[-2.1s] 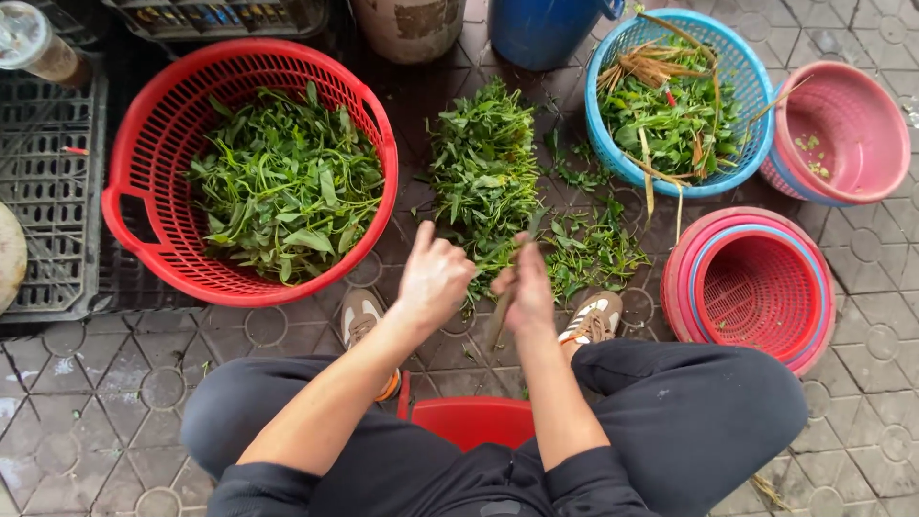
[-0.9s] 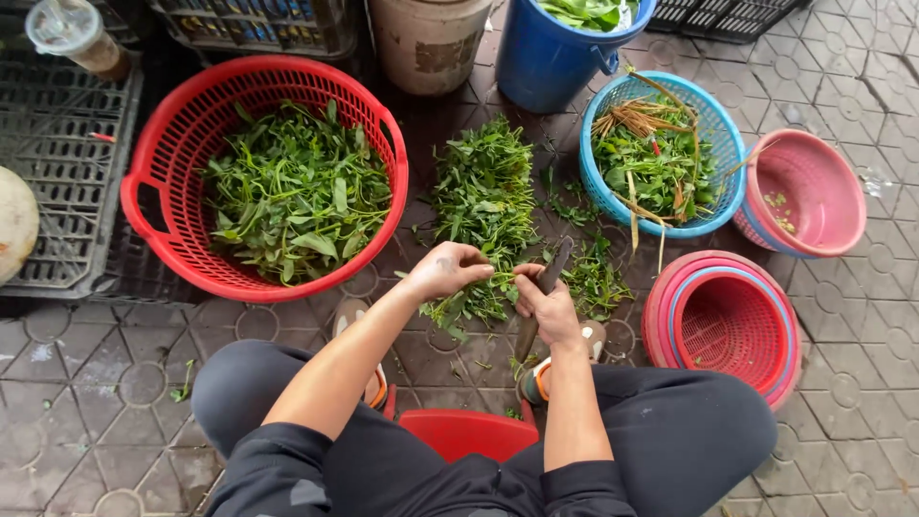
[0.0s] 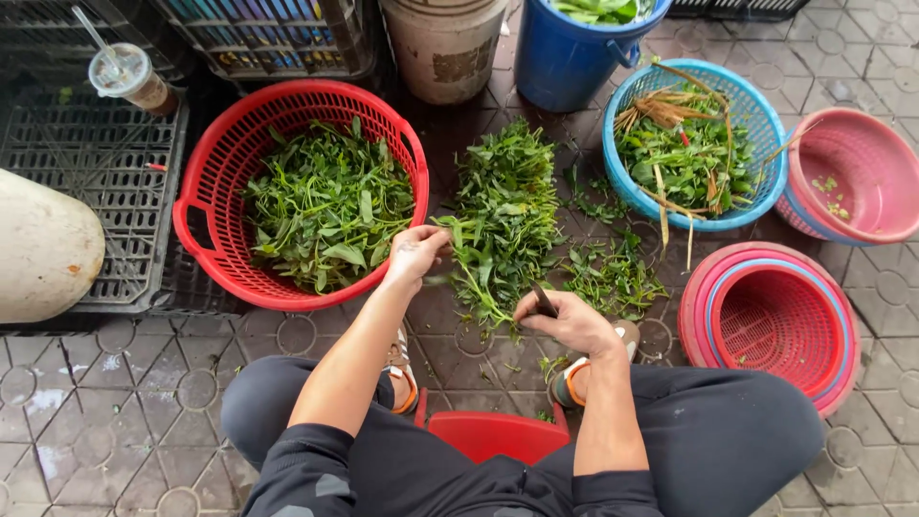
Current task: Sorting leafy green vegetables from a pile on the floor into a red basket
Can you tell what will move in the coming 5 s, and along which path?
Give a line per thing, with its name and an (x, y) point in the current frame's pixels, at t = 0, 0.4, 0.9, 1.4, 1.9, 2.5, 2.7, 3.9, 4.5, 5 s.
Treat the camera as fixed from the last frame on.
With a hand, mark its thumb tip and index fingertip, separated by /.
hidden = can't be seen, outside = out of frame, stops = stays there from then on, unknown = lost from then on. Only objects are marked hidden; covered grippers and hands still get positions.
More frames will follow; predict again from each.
knife with dark handle: (544, 303) (583, 298) (608, 287) (576, 294) (546, 319) (534, 334) (541, 325) (537, 330) (554, 347) (537, 353)
long leafy green sprig: (471, 273) (473, 266) (553, 287) (524, 284) (519, 288) hidden hidden hidden hidden hidden
leafy green sprig: hidden hidden hidden hidden hidden hidden hidden (508, 271) (368, 199) hidden
left hand: (451, 234)/(450, 234) (418, 217)/(419, 221) (478, 238)/(478, 241) (521, 284)/(513, 274) (528, 285)/(518, 288) (394, 263)/(382, 219) (402, 286)/(400, 237) (499, 262)/(494, 267) (372, 218)/(336, 167) (433, 267)/(431, 231)
right hand: (521, 324)/(514, 319) (548, 317)/(545, 314) (584, 270)/(583, 261) (557, 261)/(556, 257) (561, 260)/(554, 264) (545, 290)/(546, 286) (546, 272)/(544, 271) (540, 270)/(528, 262) (586, 298)/(576, 308) (526, 305)/(533, 308)

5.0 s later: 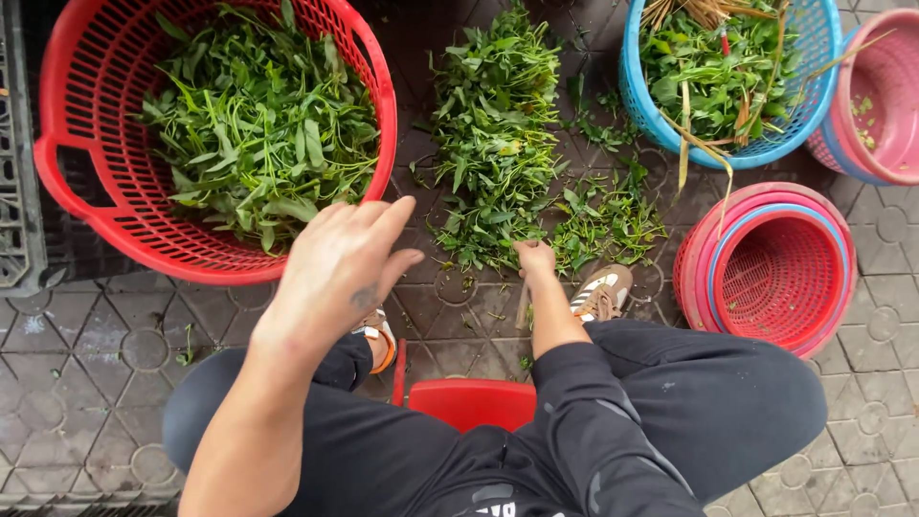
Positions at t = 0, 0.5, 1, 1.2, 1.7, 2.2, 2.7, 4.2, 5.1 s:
knife with dark handle: (524, 296) (555, 290) (537, 294) (528, 263) (530, 241) (540, 272) (524, 303) (566, 289) (549, 281)
leafy green sprig: hidden hidden hidden hidden (509, 179) (487, 242) (486, 222) hidden hidden
thick-stemmed green sprig: hidden hidden hidden hidden hidden hidden hidden (501, 230) (474, 254)
left hand: (413, 256)/(408, 208) (516, 266)/(545, 228) (284, 196)/(218, 119) (348, 261)/(322, 189) (399, 280)/(391, 209) (445, 258)/(450, 231) (484, 226)/(474, 223) (464, 240)/(456, 233) (451, 268)/(444, 264)
right hand: (515, 244)/(522, 247) (531, 247)/(534, 245) (549, 238)/(549, 236) (546, 208)/(546, 211) (524, 174)/(531, 176) (518, 252)/(519, 248) (553, 235)/(517, 222) (562, 239)/(562, 231) (628, 247)/(601, 261)

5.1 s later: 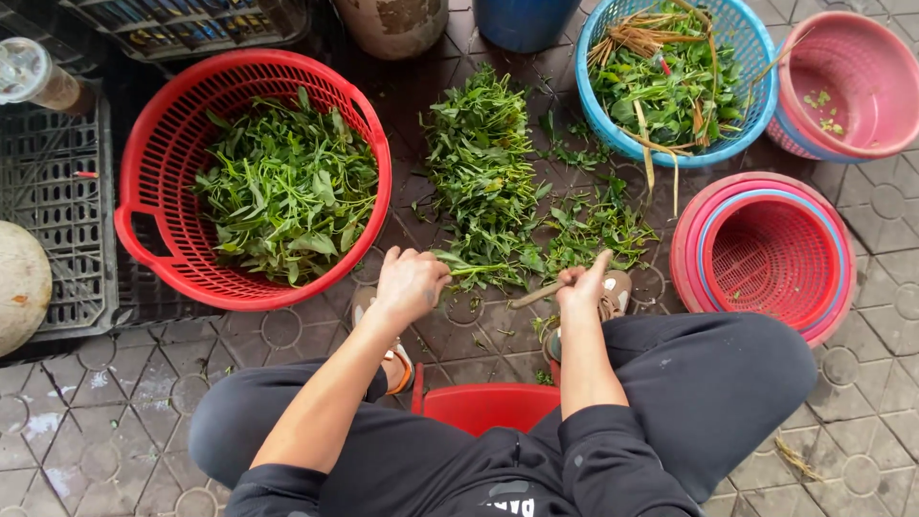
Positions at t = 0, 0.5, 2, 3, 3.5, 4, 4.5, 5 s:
knife with dark handle: (546, 292) (514, 295) (501, 299) (528, 292) (492, 323) (515, 312) (525, 284) (545, 279)
thick-stemmed green sprig: (467, 267) (437, 229) hidden hidden hidden hidden hidden hidden
leafy green sprig: hidden hidden hidden (494, 255) (475, 268) hidden hidden hidden
left hand: (447, 281)/(442, 279) (426, 250)/(428, 251) (470, 274)/(464, 275) (483, 259)/(490, 243) (470, 272)/(468, 275) (348, 238)/(305, 192) (397, 279)/(387, 226) (477, 261)/(474, 207)
right hand: (610, 248)/(592, 267) (525, 230)/(521, 233) (536, 223)/(518, 224) (501, 261)/(501, 253) (488, 246)/(481, 245) (521, 251)/(522, 252) (516, 236)/(515, 235) (513, 250)/(513, 249)

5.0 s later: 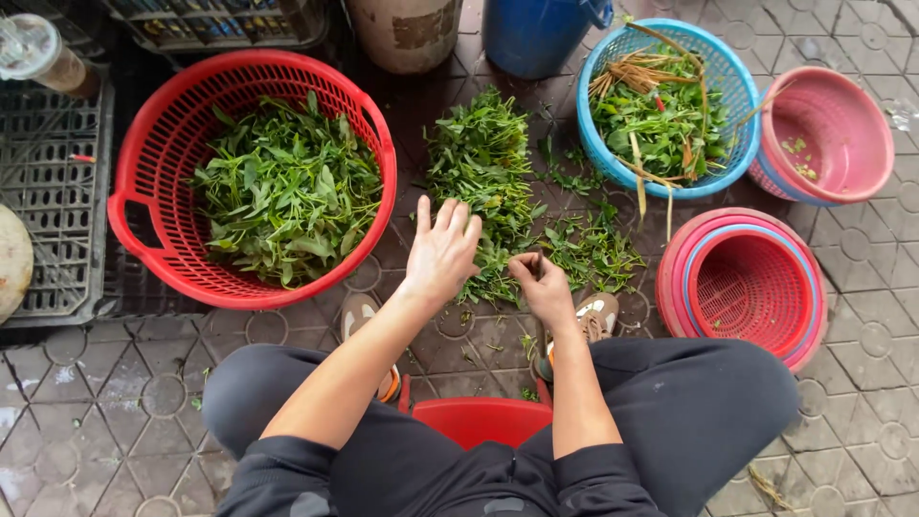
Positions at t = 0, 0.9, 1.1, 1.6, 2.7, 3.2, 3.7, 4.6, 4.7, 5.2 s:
knife with dark handle: (538, 294) (499, 324) (516, 317) (500, 309) (501, 330) (512, 349) (527, 336) (515, 296) (516, 295) (522, 301)
leafy green sprig: (491, 258) (454, 280) (344, 204) hidden hidden hidden hidden hidden hidden hidden
leafy green sprig: hidden hidden hidden hidden (464, 264) (328, 187) hidden hidden hidden hidden
small clump of leafy greens: hidden hidden hidden (473, 277) (473, 277) (473, 277) (475, 275) (463, 301) stops
left hand: (474, 272)/(475, 220) (451, 284)/(443, 293) (346, 234)/(323, 189) (371, 289)/(365, 234) (455, 268)/(447, 278) (345, 231)/(304, 186) (395, 296)/(391, 241) (420, 279)/(413, 224) (430, 270)/(424, 217) (449, 252)/(436, 242)
right hand: (509, 264)/(509, 263) (534, 239)/(519, 242) (570, 266)/(550, 277) (489, 248)/(497, 250) (510, 251)/(485, 261) (537, 279)/(528, 295) (464, 312)/(461, 302) (495, 251)/(497, 245) (503, 251)/(503, 247) (504, 268)/(504, 262)

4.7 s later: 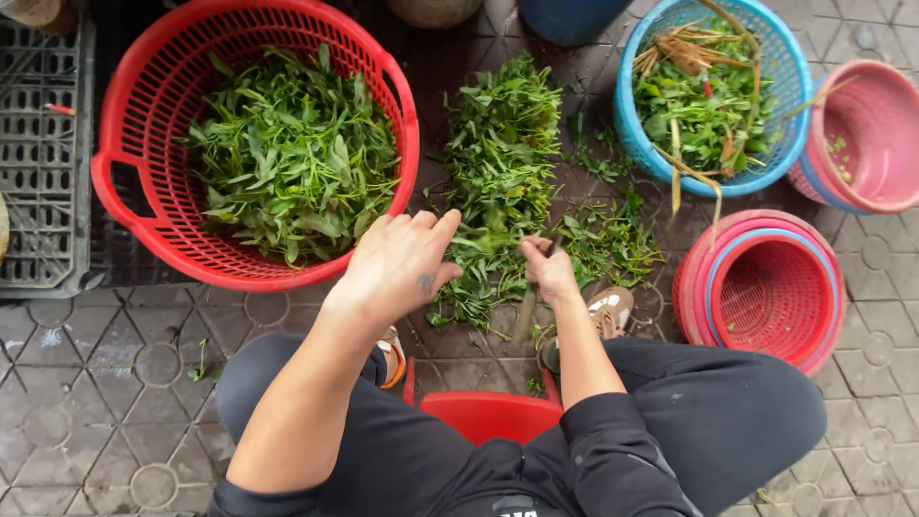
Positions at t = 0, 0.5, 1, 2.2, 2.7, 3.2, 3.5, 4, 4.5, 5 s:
knife with dark handle: (533, 292) (539, 298) (545, 315) (530, 326) (529, 335) (533, 317) (545, 318) (566, 277) (558, 278) (553, 278)
leafy green sprig: (494, 241) (490, 260) (500, 267) (506, 258) (501, 268) (506, 271) (502, 255) (438, 221) (348, 174) hidden
left hand: (456, 275)/(453, 215) (472, 249)/(459, 237) (472, 263)/(469, 252) (510, 283)/(504, 231) (497, 281)/(489, 271) (511, 276)/(505, 279) (482, 240)/(480, 242) (472, 261)/(481, 206) (351, 205)/(317, 135) (401, 274)/(399, 213)
right hand: (523, 244)/(523, 238) (523, 262)/(523, 256) (526, 270)/(526, 264) (519, 268)/(508, 251) (522, 257)/(518, 245) (515, 267)/(516, 262) (534, 261)/(534, 257) (543, 263)/(547, 255) (528, 245)/(535, 237) (503, 254)/(502, 251)

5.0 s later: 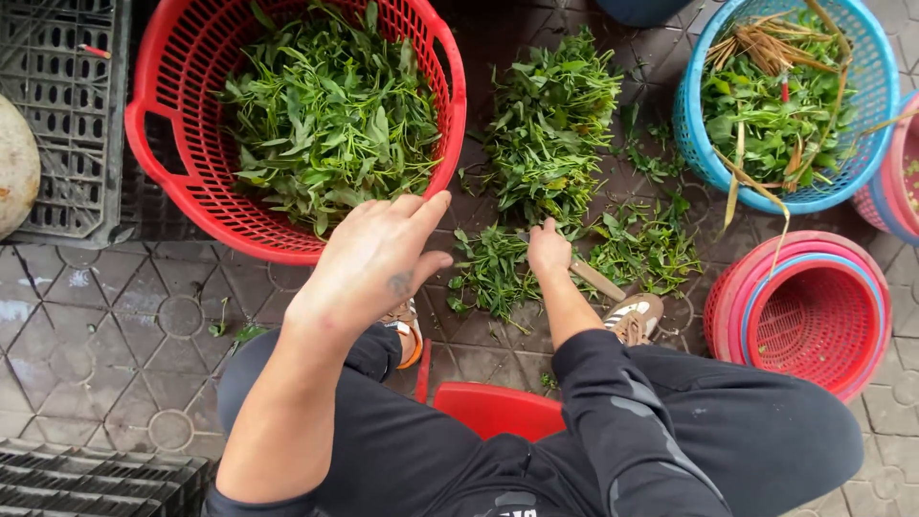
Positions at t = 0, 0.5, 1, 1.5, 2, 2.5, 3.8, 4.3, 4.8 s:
knife with dark handle: (586, 273) (605, 268) (556, 340) (546, 318) (493, 288) hidden (563, 329) (552, 341) (611, 297)
leafy green sprig: hidden (542, 254) (552, 260) (391, 153) hidden hidden hidden hidden hidden
left hand: (442, 264)/(447, 198) (520, 259)/(515, 238) (539, 264)/(530, 266) (417, 197)/(369, 120) (439, 277)/(439, 208) (496, 285)/(502, 226) (443, 188)/(424, 136) (500, 232)/(492, 194) (548, 271)/(522, 256)
right hand: (537, 241)/(536, 237) (567, 260)/(570, 254) (579, 255)/(565, 246) (572, 258)/(568, 267) (479, 283)/(493, 290) (479, 291)/(485, 285) (565, 261)/(570, 255) (535, 294)/(539, 291) (590, 264)/(596, 255)

